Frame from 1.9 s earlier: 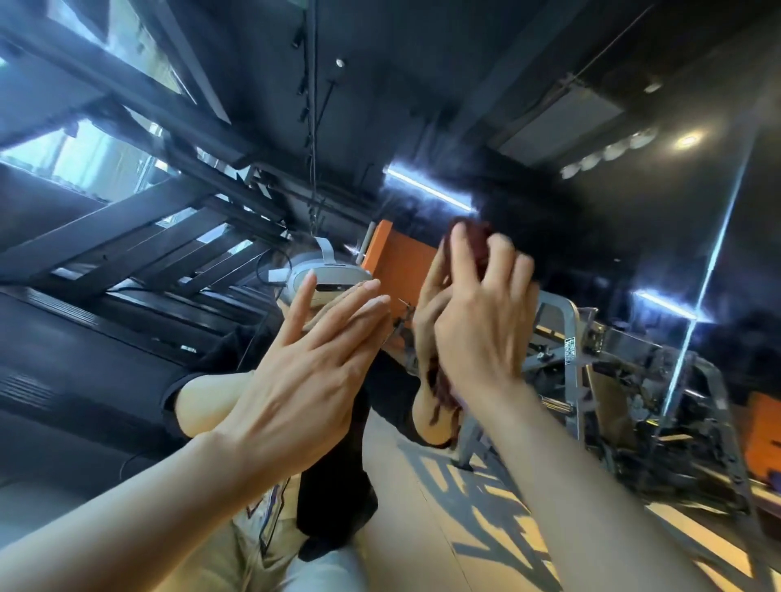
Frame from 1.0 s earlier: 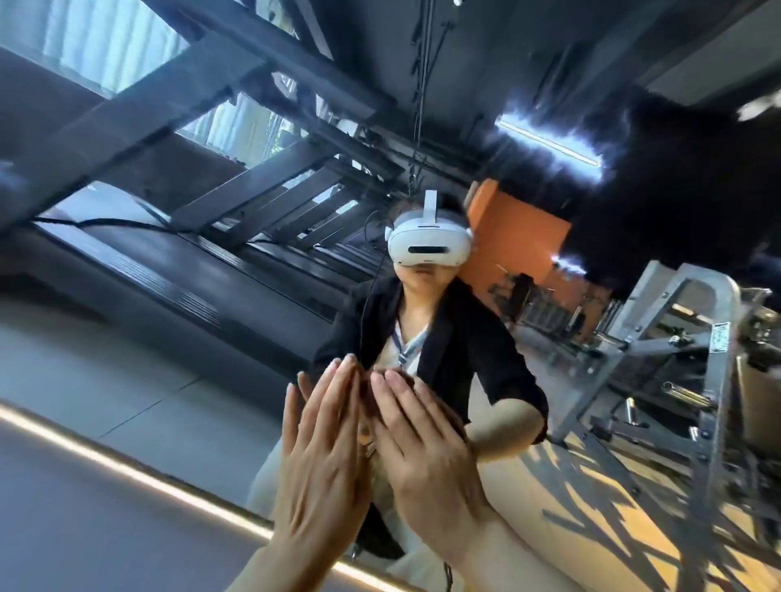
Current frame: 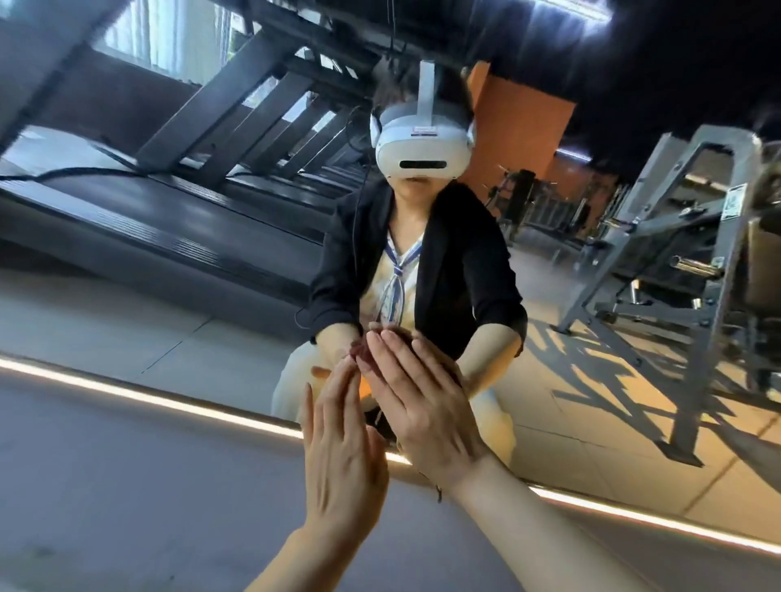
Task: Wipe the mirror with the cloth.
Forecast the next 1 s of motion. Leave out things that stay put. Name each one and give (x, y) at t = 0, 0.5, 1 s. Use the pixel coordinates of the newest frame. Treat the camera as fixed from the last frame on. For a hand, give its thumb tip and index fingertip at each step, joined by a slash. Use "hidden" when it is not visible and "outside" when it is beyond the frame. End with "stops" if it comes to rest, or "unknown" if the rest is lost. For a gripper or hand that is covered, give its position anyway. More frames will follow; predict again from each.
dark red cloth: (384, 343) outside outside
left hand: (364, 424)/(354, 356) (565, 317)/(583, 250) (646, 214)/(689, 139)
right hand: (387, 379)/(366, 343) outside (766, 109)/outside

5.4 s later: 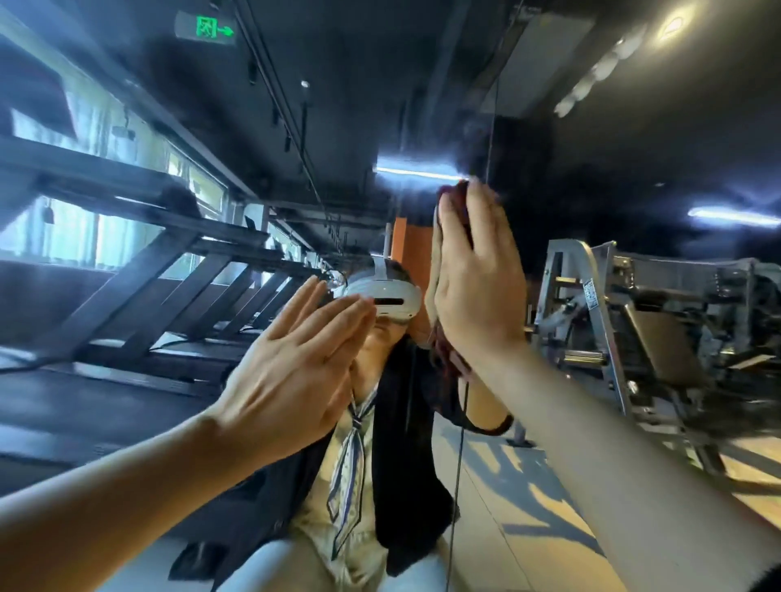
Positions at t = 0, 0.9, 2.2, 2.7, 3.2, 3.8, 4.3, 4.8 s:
dark red cloth: (456, 214) (372, 566) (376, 553) (402, 350) (490, 277) (486, 271) (414, 157) (697, 172)
left hand: (348, 377)/(366, 313) outside/(332, 560) (357, 578)/(353, 527) (394, 379)/(385, 326) (466, 306)/(477, 253) (463, 287)/(476, 238) (404, 169)/(385, 111) (659, 188)/(704, 124)
right hand: (450, 259)/(448, 216) outside/(365, 556) outside/(441, 585) (497, 486)/(506, 430) (520, 373)/(546, 313) (518, 377)/(546, 315) (584, 347)/(587, 288) (630, 327)/(637, 271)

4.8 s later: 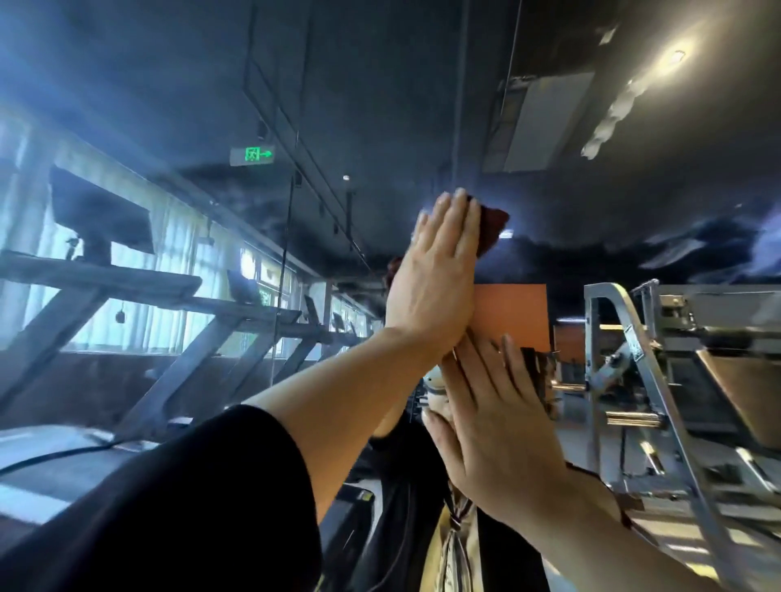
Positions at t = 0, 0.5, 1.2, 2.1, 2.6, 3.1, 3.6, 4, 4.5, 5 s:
dark red cloth: (481, 229) (421, 211) (364, 268) (528, 419) (391, 518) (379, 474) outside outside outside (543, 392)
left hand: (453, 248)/(465, 186) (415, 226)/(393, 175) (358, 291)/(338, 245) (487, 443)/(503, 389) (381, 546)/(369, 491) (372, 513)/(354, 458) outside outside outside (543, 423)/(512, 367)
right hand: (431, 398)/(446, 334) (565, 401)/(593, 331) (512, 446)/(517, 373) (514, 502)/(530, 443) (449, 555)/(482, 477) outside/(478, 517) outside/(475, 531) outside/(475, 573) (673, 510)/(677, 425) (666, 511)/(676, 427)

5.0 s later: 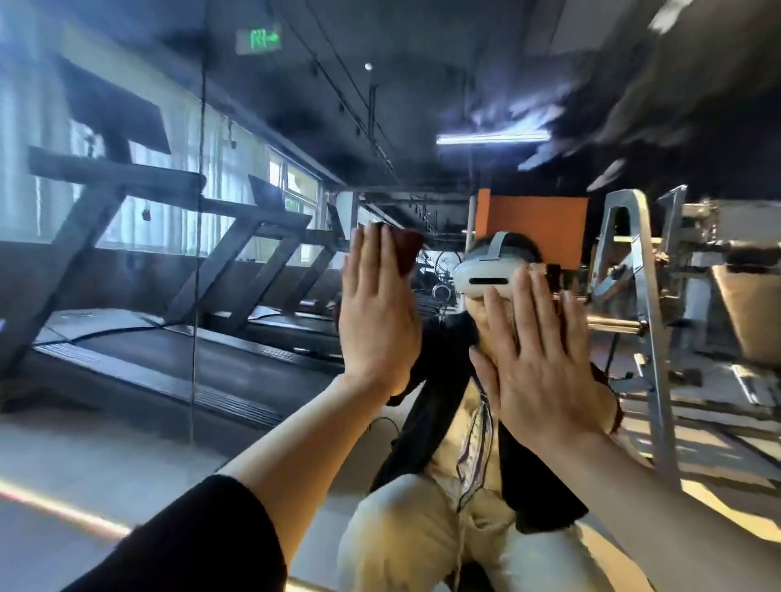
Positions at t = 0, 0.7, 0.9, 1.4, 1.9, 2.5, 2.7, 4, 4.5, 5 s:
dark red cloth: (400, 250) (473, 121) (486, 66) (369, 79) (582, 82) (542, 89) (656, 159) outside outside outside
left hand: (398, 275)/(376, 228) (447, 149)/(450, 87) (467, 96)/(451, 25) (364, 96)/(343, 43) (561, 108)/(568, 65) (528, 112)/(523, 61) (619, 199)/(651, 144) (743, 144)/outside (775, 130)/outside outside
right hand: (476, 340)/(501, 279) (609, 141)/(646, 78) (609, 142)/(646, 80) (617, 153)/(653, 94) (678, 194)/(690, 149) (673, 204)/(685, 164) (677, 213)/(681, 172) outside outside outside

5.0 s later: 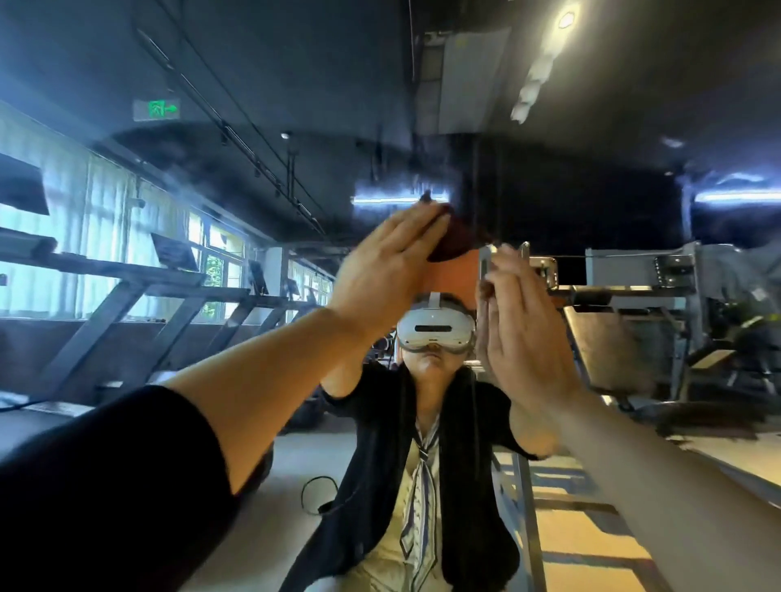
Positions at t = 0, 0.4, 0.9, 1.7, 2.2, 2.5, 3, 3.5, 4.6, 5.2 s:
dark red cloth: (447, 238) (423, 249) (414, 461) outside outside outside outside (412, 574) (452, 288) (493, 202)
left hand: (412, 261)/(434, 211) (407, 280)/(412, 231) (396, 491)/(402, 446) outside outside outside outside outside/(375, 552) (346, 382)/(349, 344) (399, 303)/(398, 267)
right hand: (492, 299)/(483, 274) (466, 339)/(474, 299) (440, 541)/(437, 482) outside outside outside outside outside/(411, 574) (458, 300)/(457, 276) (493, 208)/(496, 196)

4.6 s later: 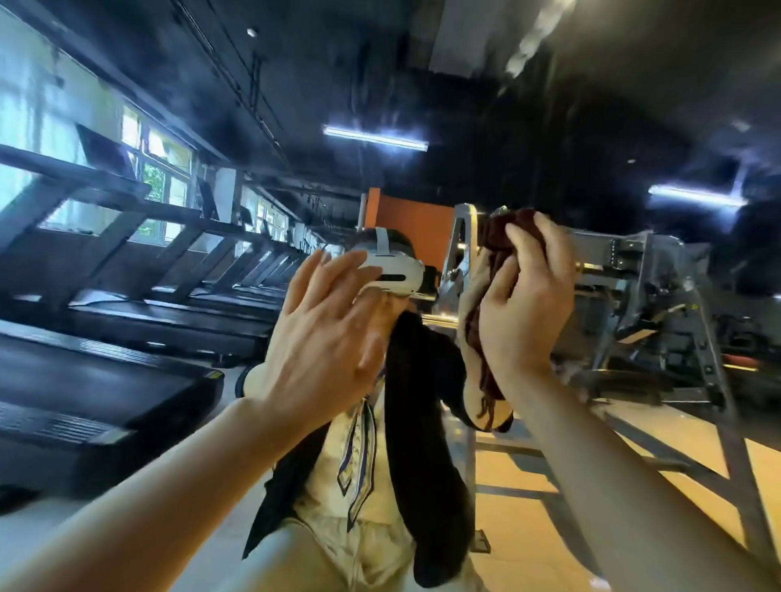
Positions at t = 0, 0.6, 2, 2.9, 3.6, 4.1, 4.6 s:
dark red cloth: (506, 242) (567, 153) (482, 512) (525, 409) (535, 350) (533, 262) (565, 101)
left hand: (381, 328)/(386, 288) (451, 250)/(448, 210) outside/(454, 534) (504, 511)/(509, 433) (514, 357)/(517, 307) (512, 242)/(496, 213) (549, 176)/(532, 161)
right hand: (515, 256)/(510, 230) (572, 161)/(565, 148) (492, 545)/(480, 511) (535, 449)/(539, 413) (543, 392)/(541, 352) (532, 292)/(534, 253) (570, 133)/(574, 89)

